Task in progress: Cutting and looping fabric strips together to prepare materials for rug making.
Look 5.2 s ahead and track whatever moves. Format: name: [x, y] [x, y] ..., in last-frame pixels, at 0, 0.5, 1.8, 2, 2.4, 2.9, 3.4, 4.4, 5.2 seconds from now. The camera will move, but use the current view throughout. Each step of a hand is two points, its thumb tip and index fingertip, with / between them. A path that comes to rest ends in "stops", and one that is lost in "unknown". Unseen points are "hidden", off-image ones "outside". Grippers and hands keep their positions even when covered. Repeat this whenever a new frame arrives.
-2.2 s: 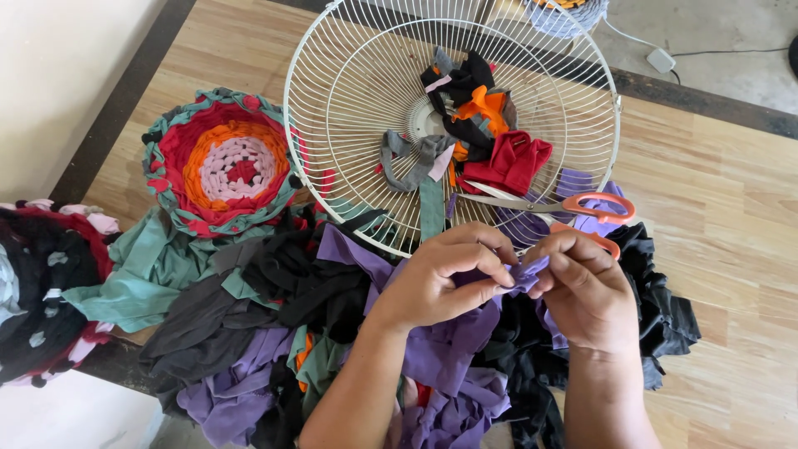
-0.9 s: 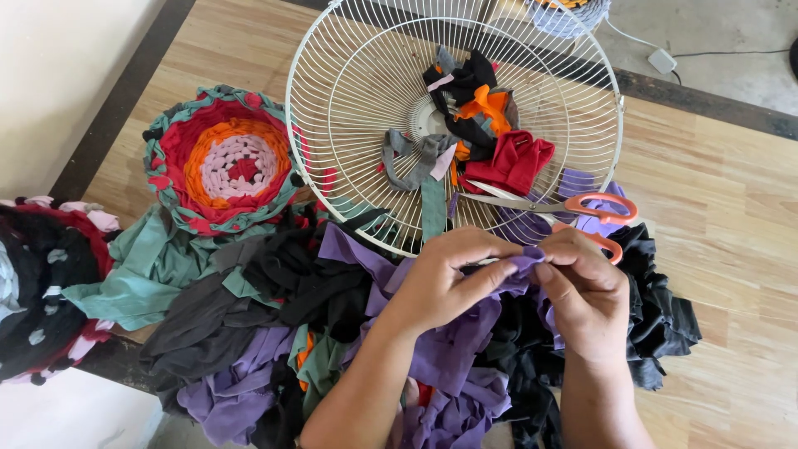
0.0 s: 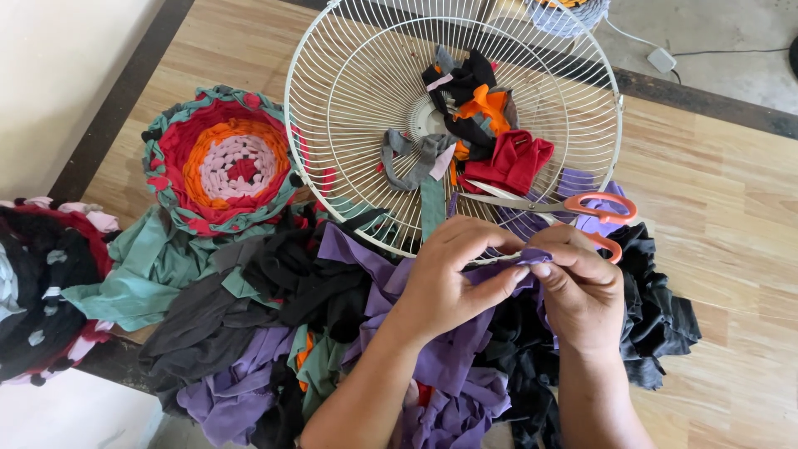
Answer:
long knotted purple fabric strip: [511, 274] [513, 277] [518, 263] [528, 252] [529, 232] [518, 249] [480, 303] [540, 220] [511, 242]
left hand: [524, 271]/[518, 249] [517, 261]/[513, 252] [503, 288]/[493, 242] [471, 274]/[467, 276] [395, 197]/[403, 200] [473, 256]/[478, 231] [488, 273]/[493, 256] [410, 242]/[426, 213] [413, 220]/[425, 187]
right hand: [536, 271]/[534, 256] [534, 257]/[534, 247] [597, 224]/[577, 226] [660, 215]/[632, 228] [710, 216]/[698, 222] [592, 243]/[582, 241] [485, 317]/[484, 306] [663, 227]/[655, 231] [587, 243]/[585, 234]

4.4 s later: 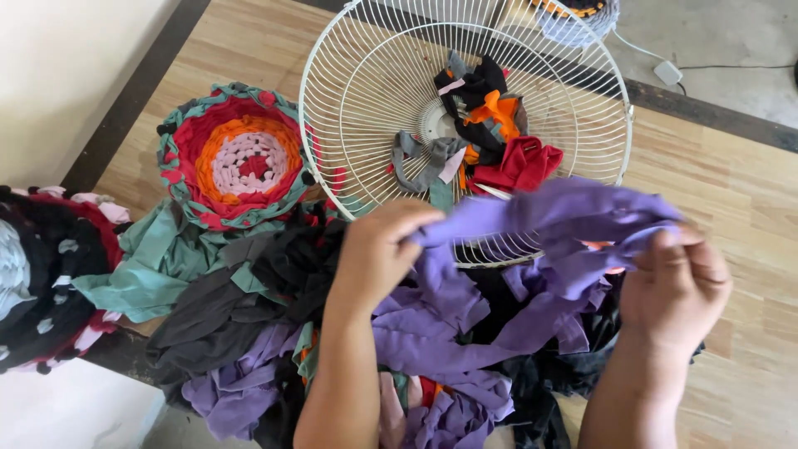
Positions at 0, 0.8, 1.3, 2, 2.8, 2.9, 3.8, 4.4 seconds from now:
long knotted purple fabric strip: [549, 224] [520, 244] [490, 274] [489, 267] [484, 257] [527, 275] [529, 281] [531, 284]
left hand: [419, 241]/[437, 214] [424, 220]/[437, 188] [493, 261]/[509, 207] [489, 256]/[501, 209] [407, 200]/[407, 188] [380, 197]/[377, 184] [534, 255]/[532, 243] [533, 260]/[541, 248]
right hand: [670, 235]/[662, 238] [594, 248]/[593, 239] [482, 322]/[476, 305] [481, 310]/[482, 302] [560, 281]/[557, 267] [662, 237]/[660, 236] [553, 257]/[553, 243] [555, 257]/[556, 240]

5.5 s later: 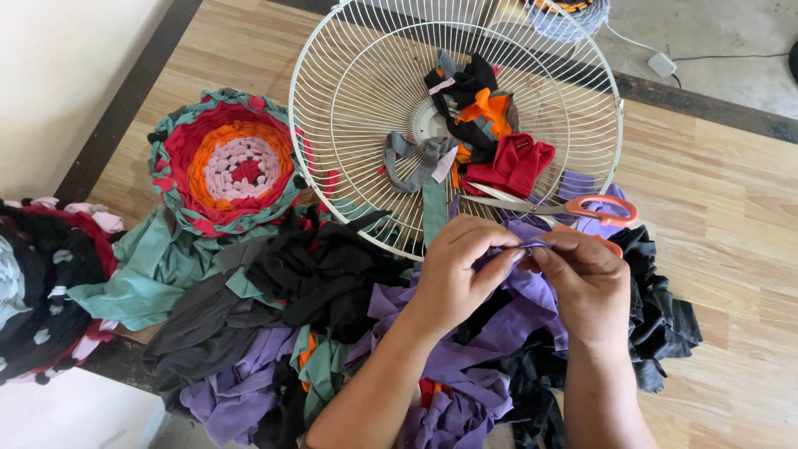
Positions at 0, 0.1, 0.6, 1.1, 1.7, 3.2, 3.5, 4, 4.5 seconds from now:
long knotted purple fabric strip: [521, 277] [520, 276] [516, 280] [511, 273] [509, 284] [496, 276] [505, 271] [509, 260] [498, 267]
left hand: [519, 255]/[512, 243] [518, 254]/[509, 243] [512, 258]/[510, 243] [509, 252]/[507, 244] [501, 274]/[504, 267] [483, 272]/[488, 263] [505, 262]/[484, 254] [476, 243]/[461, 264] [472, 242]/[481, 260]
right hand: [541, 253]/[539, 239] [538, 252]/[534, 241] [533, 258]/[533, 245] [516, 267]/[526, 264] [521, 280]/[524, 267] [512, 270]/[516, 243] [518, 265]/[534, 258] [661, 240]/[631, 262] [545, 251]/[557, 220]

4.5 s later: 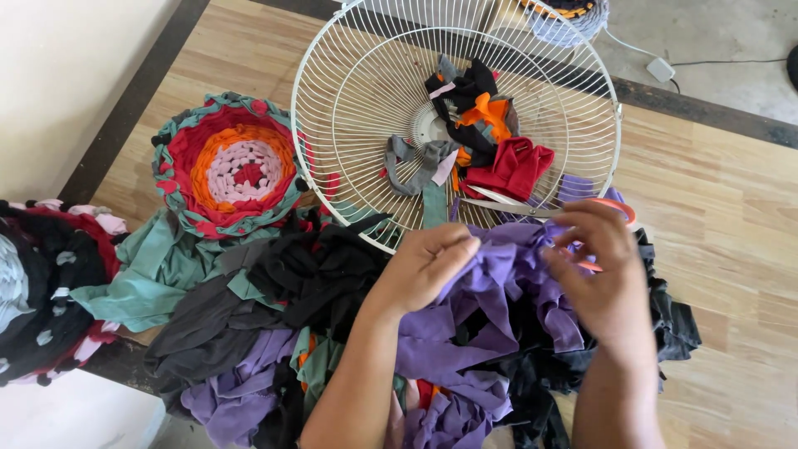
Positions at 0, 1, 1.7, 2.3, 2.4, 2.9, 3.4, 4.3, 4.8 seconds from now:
left hand: [470, 244]/[480, 261] [491, 266]/[473, 285] [485, 261]/[466, 271] [492, 275]/[473, 275] [495, 276]/[474, 276] [510, 254]/[499, 247] [508, 251]/[499, 249] [501, 262]/[494, 251] [453, 220]/[451, 220]
right hand: [543, 253]/[555, 221] [508, 289]/[512, 269] [513, 279]/[517, 242] [509, 292]/[517, 264] [504, 285]/[512, 266] [523, 265]/[531, 261] [528, 267]/[530, 262] [515, 268]/[519, 259] [542, 278]/[541, 276]

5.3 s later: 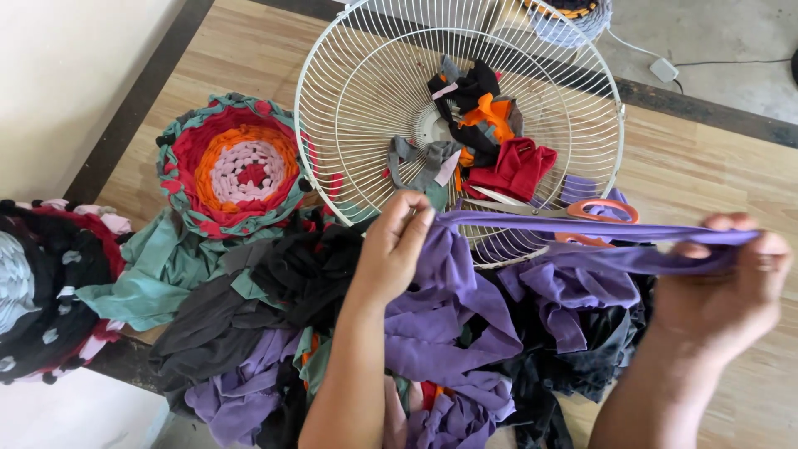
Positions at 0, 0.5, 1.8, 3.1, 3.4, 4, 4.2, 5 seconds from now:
long knotted purple fabric strip: [524, 243] [494, 274] [486, 275] [521, 245] [505, 243] [495, 256] [494, 258] [485, 251]
left hand: [432, 216]/[431, 218] [491, 262]/[482, 253] [481, 255]/[481, 257] [481, 271]/[487, 255] [447, 233]/[449, 228] [461, 233]/[466, 228] [465, 234]/[470, 229] [451, 211]/[458, 209]
right hand: [764, 244]/[743, 259] [505, 284]/[510, 254] [502, 273]/[507, 257] [611, 247]/[601, 247] [584, 251]/[587, 250] [511, 279]/[504, 243] [509, 272]/[505, 252] [443, 306]/[434, 297]

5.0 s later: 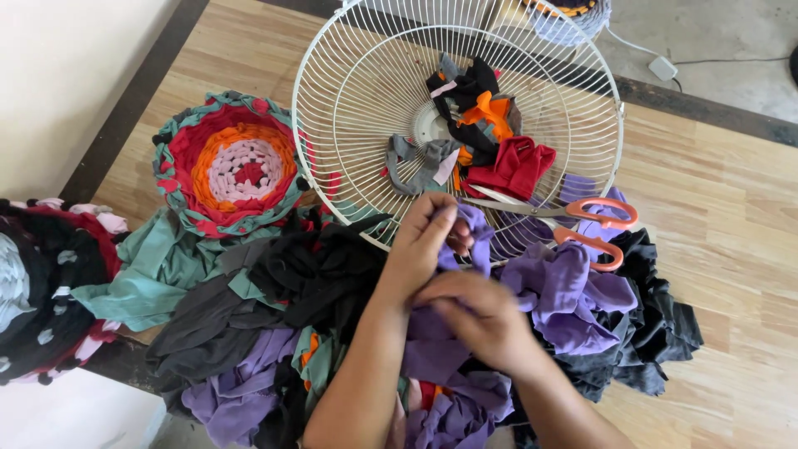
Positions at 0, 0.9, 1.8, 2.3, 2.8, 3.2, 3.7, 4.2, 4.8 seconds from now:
long knotted purple fabric strip: [480, 249] [509, 248] [516, 254] [513, 257] [506, 268] [505, 255] [506, 264] stops
left hand: [445, 209]/[452, 208] [523, 268]/[493, 235] [501, 249]/[499, 241] [510, 257]/[497, 243] [500, 248]/[495, 247] [477, 234]/[480, 235] [499, 250]/[490, 246] stops
right hand: [438, 306]/[428, 297] [519, 249]/[514, 233] [512, 273]/[524, 249] [523, 264]/[530, 250] [515, 272]/[519, 259] [548, 262]/[551, 256] [514, 267]/[519, 259] [516, 274]/[524, 225] [501, 272]/[512, 235]

